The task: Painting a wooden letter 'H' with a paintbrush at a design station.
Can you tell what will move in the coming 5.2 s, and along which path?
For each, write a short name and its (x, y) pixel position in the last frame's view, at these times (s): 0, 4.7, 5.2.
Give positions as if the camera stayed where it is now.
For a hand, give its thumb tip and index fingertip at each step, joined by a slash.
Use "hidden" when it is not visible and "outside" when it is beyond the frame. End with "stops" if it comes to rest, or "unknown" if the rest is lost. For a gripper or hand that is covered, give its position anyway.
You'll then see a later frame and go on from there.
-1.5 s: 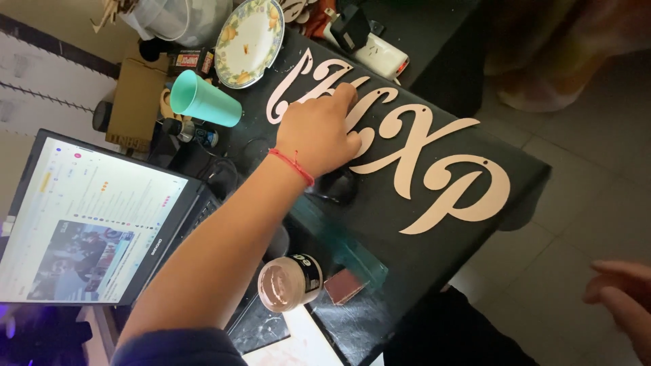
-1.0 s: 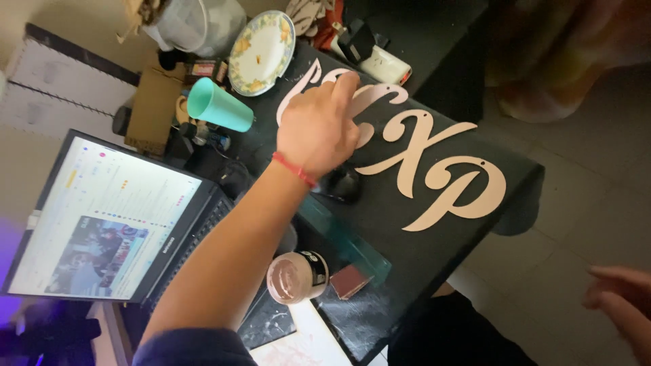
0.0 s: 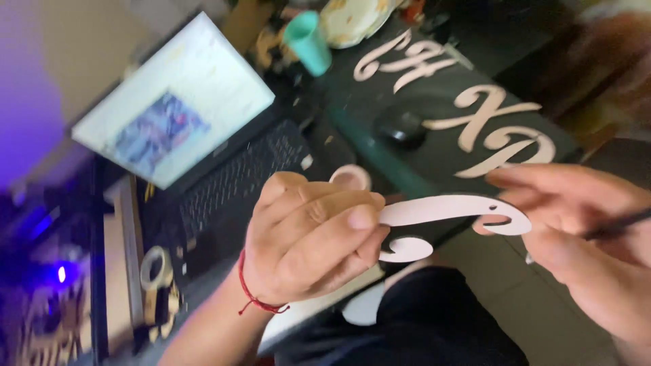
pink wooden script letter L: (437, 208) (440, 98) (440, 98)
black-handled paintbrush: (613, 225) (486, 176) (610, 165)
right hand: (540, 239)/(500, 176) (521, 183)/(510, 175) (563, 172)/(591, 155)

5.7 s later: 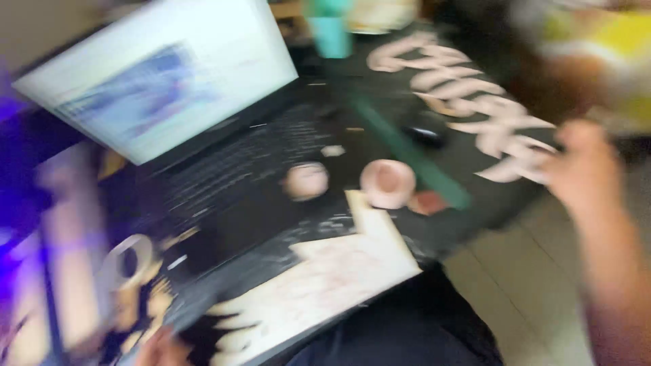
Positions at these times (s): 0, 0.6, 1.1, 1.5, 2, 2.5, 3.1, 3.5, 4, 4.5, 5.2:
pink wooden script letter P: (521, 163) (544, 182) (352, 297) (317, 311) (319, 338) (324, 345) (328, 357) (336, 329) (337, 331) (351, 328) (349, 329)
black-handled paintbrush: hidden hidden (421, 251) (373, 305) (388, 334) (393, 349) (390, 357) (414, 324) (427, 347) (429, 306) (424, 290)
left hand: (168, 337)/(167, 329) (176, 363)/(183, 354) outside/(345, 350) outside/(329, 361) outside outside outside outside outside outside outside
right hand: (545, 158)/(558, 137) (496, 140)/(493, 125) (382, 255)/(398, 242) (346, 322)/(364, 301) (355, 335)/(381, 333) (359, 342)/(385, 353) (360, 354)/(385, 362) (372, 325)/(397, 325) (398, 365)/(412, 328) (384, 308)/(411, 301) (392, 309)/(411, 294)

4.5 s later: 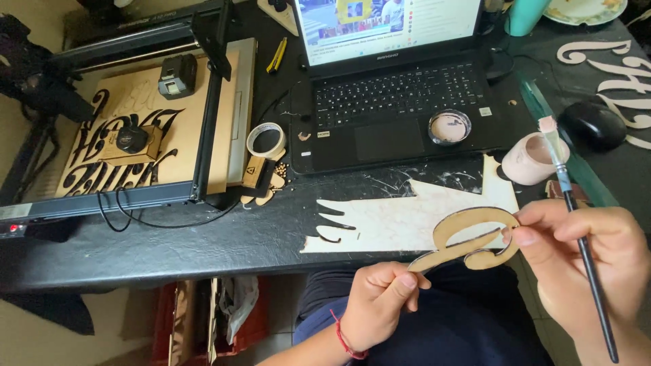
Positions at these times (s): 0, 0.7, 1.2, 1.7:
black-handled paintbrush: (582, 240) (566, 237) (575, 223) (576, 215)
left hand: (413, 274)/(426, 288) (405, 272)/(406, 291) (385, 254)/(377, 270) (347, 264)/(342, 274)
right hand: (520, 233)/(563, 230) (514, 248)/(549, 236) (526, 235)/(557, 243) (527, 248)/(537, 254)

